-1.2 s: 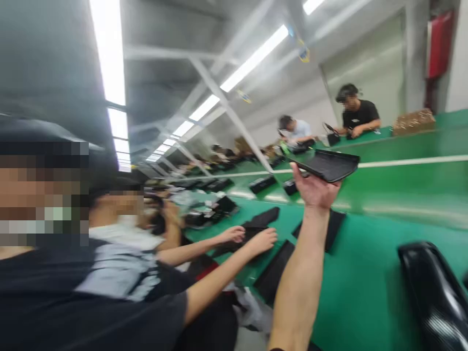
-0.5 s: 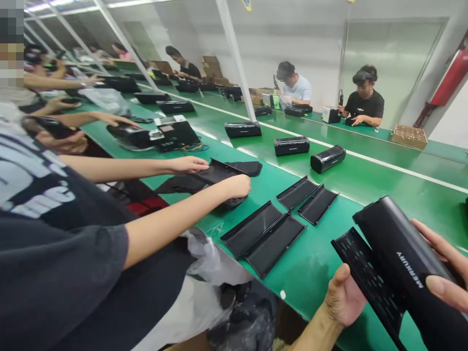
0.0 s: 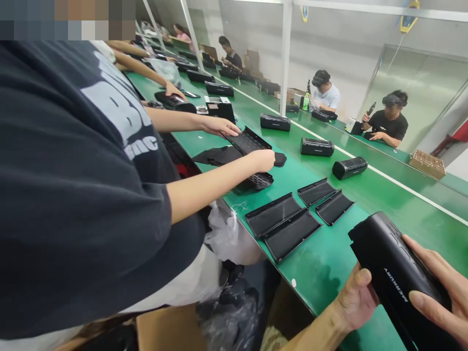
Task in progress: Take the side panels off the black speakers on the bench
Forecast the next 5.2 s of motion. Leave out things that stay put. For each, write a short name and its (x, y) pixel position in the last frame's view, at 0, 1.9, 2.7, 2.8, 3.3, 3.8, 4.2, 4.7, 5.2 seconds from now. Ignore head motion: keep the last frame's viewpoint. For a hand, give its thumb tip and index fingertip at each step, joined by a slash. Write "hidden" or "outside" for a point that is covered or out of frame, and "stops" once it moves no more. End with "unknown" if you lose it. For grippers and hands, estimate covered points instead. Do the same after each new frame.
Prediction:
black speaker: (401, 278) (395, 260) (386, 279) (389, 280) (380, 275) (381, 284) (388, 287) (391, 288) (393, 290)
black perforated side panel: (363, 268) hidden (406, 255) (409, 254) (399, 251) (390, 286) (397, 289) (399, 289) (401, 291)
left hand: (370, 275)/(387, 249) (371, 247)/(388, 248) (368, 276)/(362, 227) (370, 279)/(363, 227) (362, 269)/(354, 228) (367, 242)/(363, 243) (374, 245)/(363, 249) (381, 246)/(368, 247) (376, 257)/(363, 236)
right hand: (416, 295)/(404, 239) (398, 289)/(405, 239) (434, 323)/(436, 270) (437, 327)/(442, 274) (437, 318)/(431, 267) (424, 276)/(407, 270) (430, 285)/(414, 275) (431, 281)/(415, 277) (435, 287)/(419, 277)

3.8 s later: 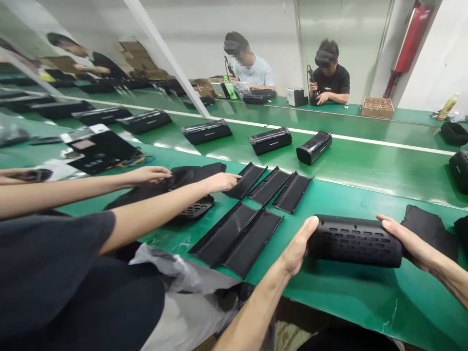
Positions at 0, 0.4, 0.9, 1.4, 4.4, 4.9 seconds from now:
black speaker: (356, 241) (358, 241) (360, 240) (360, 242) (416, 175) (416, 175)
black speaker: (314, 148) (314, 148) (314, 148) (314, 148) (332, 150) (353, 151)
black perforated side panel: (293, 192) (293, 192) (293, 192) (293, 192) (313, 254) (311, 274)
left hand: (320, 220)/(325, 219) (329, 219)/(324, 225) (333, 218)/(329, 220) (328, 232)/(324, 211) (274, 233)/(314, 230) (272, 246)/(313, 245)
right hand: (382, 221)/(373, 219) (386, 228)/(377, 221) (387, 224)/(378, 223) (389, 228)/(380, 222) (329, 152)/(332, 157) (354, 146)/(348, 145)

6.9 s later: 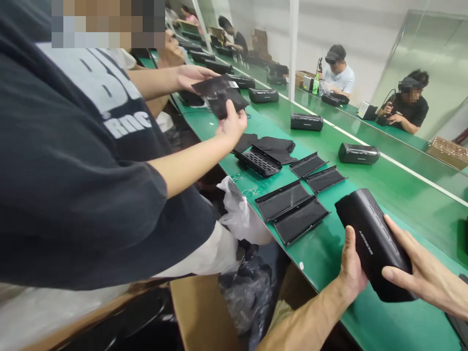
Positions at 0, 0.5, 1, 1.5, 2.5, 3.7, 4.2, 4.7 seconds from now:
black speaker: (377, 244) (405, 249) (408, 261) (397, 251) (393, 273) hidden hidden hidden
black perforated side panel: (301, 220) (301, 220) (301, 220) (301, 220) (301, 220) (301, 220) (301, 220) (325, 239)
left hand: (346, 226)/(376, 225) (362, 232)/(357, 193) (363, 232)/(373, 211) (384, 267)/(367, 210) unknown
right hand: (387, 269)/(390, 223) (418, 282)/(449, 248) (462, 322)/outside (420, 283)/(413, 234) (436, 301)/(435, 271) unknown

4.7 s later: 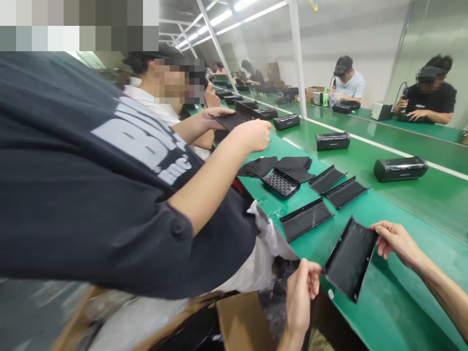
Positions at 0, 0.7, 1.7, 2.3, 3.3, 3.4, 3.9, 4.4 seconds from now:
black speaker: (400, 169) (398, 169) (411, 285) (393, 286) (421, 272) (437, 290) (464, 299) (451, 290)
black perforated side panel: (351, 258) (348, 272) (370, 289) (361, 283) hidden hidden hidden hidden
left hand: (306, 259)/(317, 273) (330, 252)/(362, 272) (353, 259)/(394, 251) (357, 269)/(401, 258) (365, 256)/(364, 222) (374, 280)/(360, 210) (386, 271)/(378, 223) unknown
right hand: (368, 230)/(367, 233) (393, 156)/(386, 161) (416, 293)/(414, 236) (400, 290)/(403, 237) (431, 311)/outside (455, 328)/outside outside outside/(453, 257)

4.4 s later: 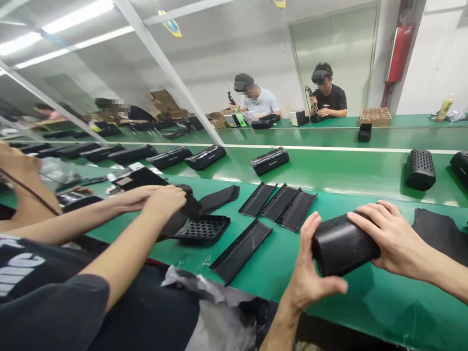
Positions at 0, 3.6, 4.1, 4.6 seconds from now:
black speaker: (347, 243) (381, 173) stops
black speaker: (269, 161) hidden hidden (361, 226)

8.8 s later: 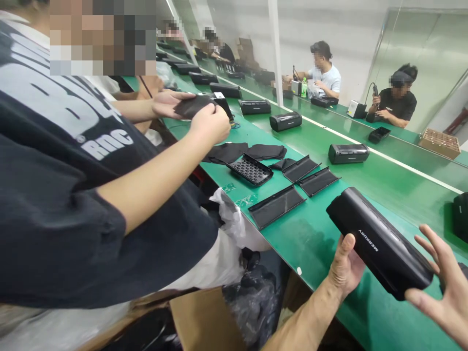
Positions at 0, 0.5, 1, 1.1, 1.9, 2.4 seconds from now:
black speaker: (379, 244) (395, 254) (415, 245) (399, 228) (389, 254) (384, 258)
black perforated side panel: hidden hidden hidden hidden (385, 273) (384, 260)
left hand: (351, 234)/(366, 220) (358, 250)/(350, 195) (354, 226)/(372, 215) (363, 230)/(375, 216) (358, 248)/(346, 210) (361, 218)/(361, 225)
right hand: (396, 275)/(413, 227) (417, 286)/(431, 257) (397, 279)/(416, 229) (393, 259)/(398, 223) (419, 279)/(420, 249) (420, 273)/(399, 253)

